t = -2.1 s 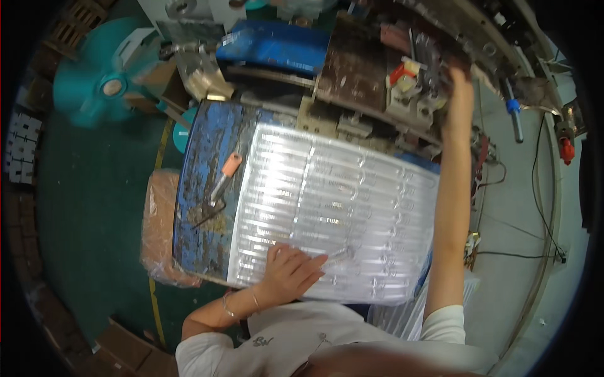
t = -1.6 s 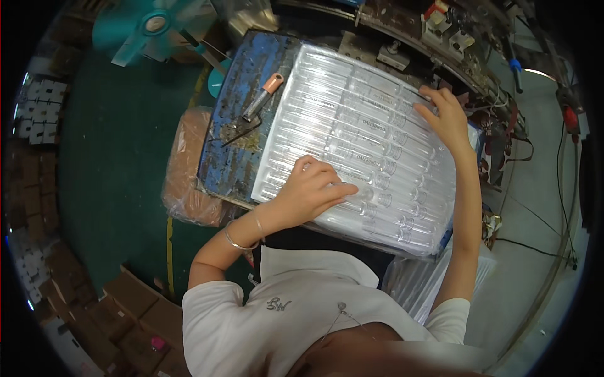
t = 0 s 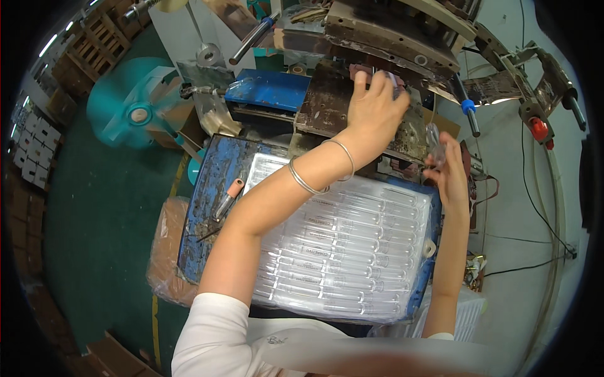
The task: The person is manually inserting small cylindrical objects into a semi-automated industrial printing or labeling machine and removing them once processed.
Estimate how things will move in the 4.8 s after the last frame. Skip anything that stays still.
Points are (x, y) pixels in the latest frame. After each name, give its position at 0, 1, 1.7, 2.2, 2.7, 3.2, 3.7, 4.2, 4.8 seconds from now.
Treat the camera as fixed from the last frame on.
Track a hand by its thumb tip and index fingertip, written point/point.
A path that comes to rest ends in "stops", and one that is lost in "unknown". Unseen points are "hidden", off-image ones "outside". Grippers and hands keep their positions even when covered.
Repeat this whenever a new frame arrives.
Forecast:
clear plastic tube: (435, 145) (376, 89) (376, 88) (374, 87) (377, 90) (381, 96) (381, 96) (381, 96) (416, 110)
clear plastic tube: hidden hidden hidden hidden hidden (383, 189) (394, 189) (423, 186) (428, 128)
left hand: (394, 115)/(403, 101) (292, 311)/(304, 306) (296, 310)/(305, 303) (296, 309)/(305, 302) (296, 309)/(304, 303) (299, 305)/(306, 292) (314, 266)/(318, 244) (361, 150)/(358, 119) (398, 125)/(409, 111)
right hand: (447, 146)/(437, 135) (403, 83)/(398, 79) (402, 84)/(399, 80) (400, 82)/(399, 78) (405, 83)/(402, 81) (364, 196)/(367, 182) (406, 187)/(390, 179) (434, 186)/(422, 171) (434, 120)/(428, 115)

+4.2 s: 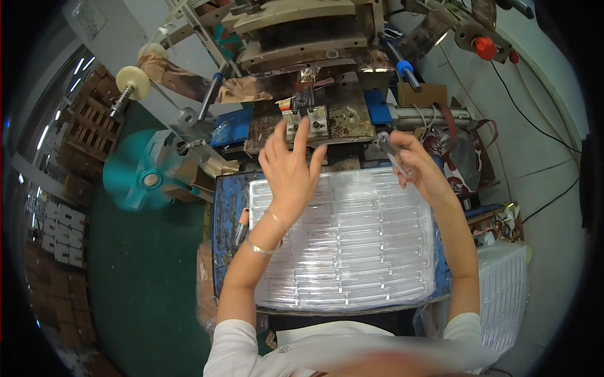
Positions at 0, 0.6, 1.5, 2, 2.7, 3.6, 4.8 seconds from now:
clear plastic tube: (304, 92) (349, 93) (371, 122) (388, 75) (337, 179) hidden hidden
clear plastic tube: (394, 157) (374, 100) (374, 84) (443, 113) (427, 173) (418, 176) (339, 96)
left hand: (322, 148)/(307, 124) (352, 112)/(354, 95) (379, 152)/(385, 134) (378, 97)/(380, 95) (327, 185)/(330, 181) (332, 208)/(335, 197) (374, 215)/(371, 202)
right hand: (404, 153)/(390, 144) (385, 92)/(383, 89) (382, 72)/(377, 70) (448, 110)/(440, 103) (433, 170)/(420, 161) (430, 171)/(416, 164) (360, 81)/(360, 78)

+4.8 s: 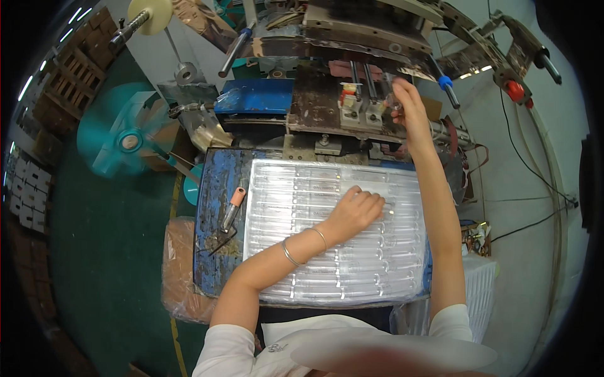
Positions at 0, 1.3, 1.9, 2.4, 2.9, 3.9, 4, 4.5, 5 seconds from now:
clear plastic tube: (393, 95) (348, 77) (347, 80) (344, 78) (347, 89) (347, 89) (347, 89) (376, 84) (414, 118)
clear plastic tube: hidden hidden hidden hidden (376, 204) (405, 184) (401, 182) (417, 172) (439, 150)
left hand: (380, 213)/(381, 201) (382, 215)/(381, 203) (382, 215)/(381, 203) (382, 215)/(381, 202) (380, 212)/(380, 197) outside outside (367, 111)/(372, 91) (400, 132)/(407, 129)
right hand: (400, 85)/(395, 81) (377, 70)/(376, 67) (377, 71)/(376, 68) (378, 69)/(376, 66) (402, 99)/(405, 90) (424, 173)/(405, 163) (416, 168)/(400, 159) (434, 163)/(414, 155) (449, 140)/(437, 131)

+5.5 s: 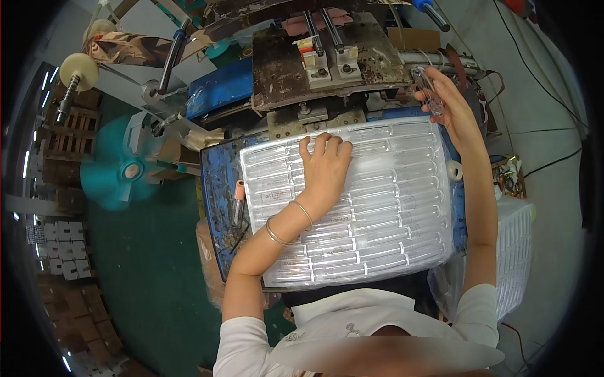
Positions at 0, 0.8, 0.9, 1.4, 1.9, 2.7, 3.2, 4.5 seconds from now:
clear plastic tube: (428, 91) (339, 25) (338, 29) (342, 28) (345, 28) (348, 27) (349, 24) (324, 55)
left hand: (347, 159)/(349, 146) (376, 194)/(384, 172) (376, 196)/(383, 175) (377, 193)/(384, 174) (380, 192)/(383, 176) (379, 192)/(383, 177) (377, 191)/(379, 183) (401, 176)/(395, 140)
right hand: (440, 80)/(426, 72) (332, 11)/(338, 10) (331, 10)/(337, 9) (336, 8)/(338, 3) (337, 12)/(341, 9) (339, 11)/(339, 10) (343, 9)/(341, 8) (412, 168)/(399, 143)

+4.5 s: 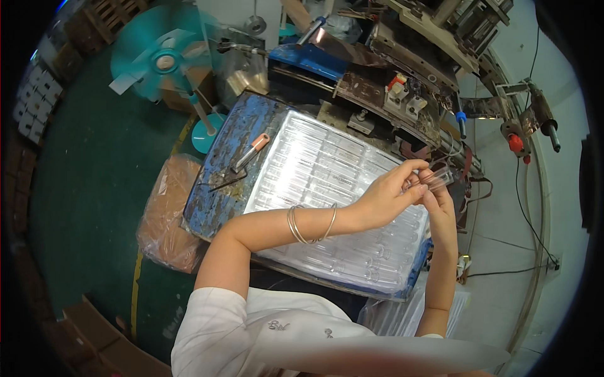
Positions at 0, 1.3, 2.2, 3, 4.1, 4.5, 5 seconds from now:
clear plastic tube: (422, 92) (427, 80) hidden hidden hidden hidden hidden
clear plastic tube: (430, 182) (461, 160) (413, 70) (411, 72) (410, 72) (412, 83) (412, 83)
left hand: (423, 190)/(426, 168) (422, 113)/(427, 92) (362, 201)/(375, 191) (362, 201)/(371, 194) (362, 197)/(370, 192) (363, 200)/(369, 195) (364, 198)/(368, 189)
right hand: (424, 193)/(421, 175) (465, 165)/(455, 156) (424, 74)/(421, 70) (429, 76)/(425, 73) (431, 78)/(424, 73) (438, 85)/(432, 81) (388, 206)/(392, 190)

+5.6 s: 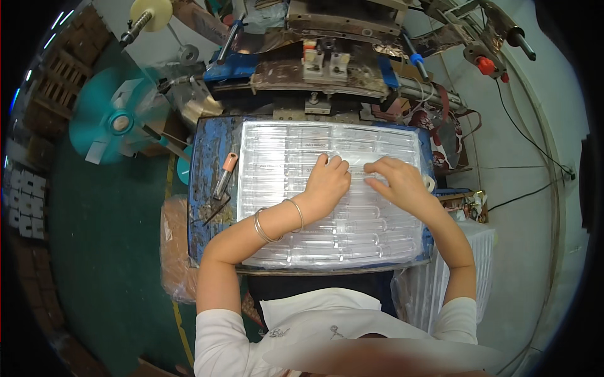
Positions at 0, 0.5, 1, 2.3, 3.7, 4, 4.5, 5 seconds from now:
clear plastic tube: (340, 50) (340, 50) (357, 36) hidden hidden hidden hidden hidden
clear plastic tube: (380, 172) (380, 127) (415, 92) (361, 43) stops
clear plastic tube: hidden hidden hidden hidden hidden hidden (374, 194) (383, 155)
left hand: (342, 189)/(341, 181) (360, 147)/(354, 141) (375, 62)/(368, 44) (361, 169)/(358, 161) (369, 206)/(367, 205) (369, 205)/(366, 204) (376, 209)/(370, 202) (382, 143)/(382, 143)
right hand: (371, 184)/(371, 173) (386, 141)/(375, 125) (422, 85)/(414, 85) (363, 28)/(364, 29) (363, 26)/(362, 27) (363, 26)/(362, 27) (397, 54)/(396, 48) (396, 158)/(388, 148)

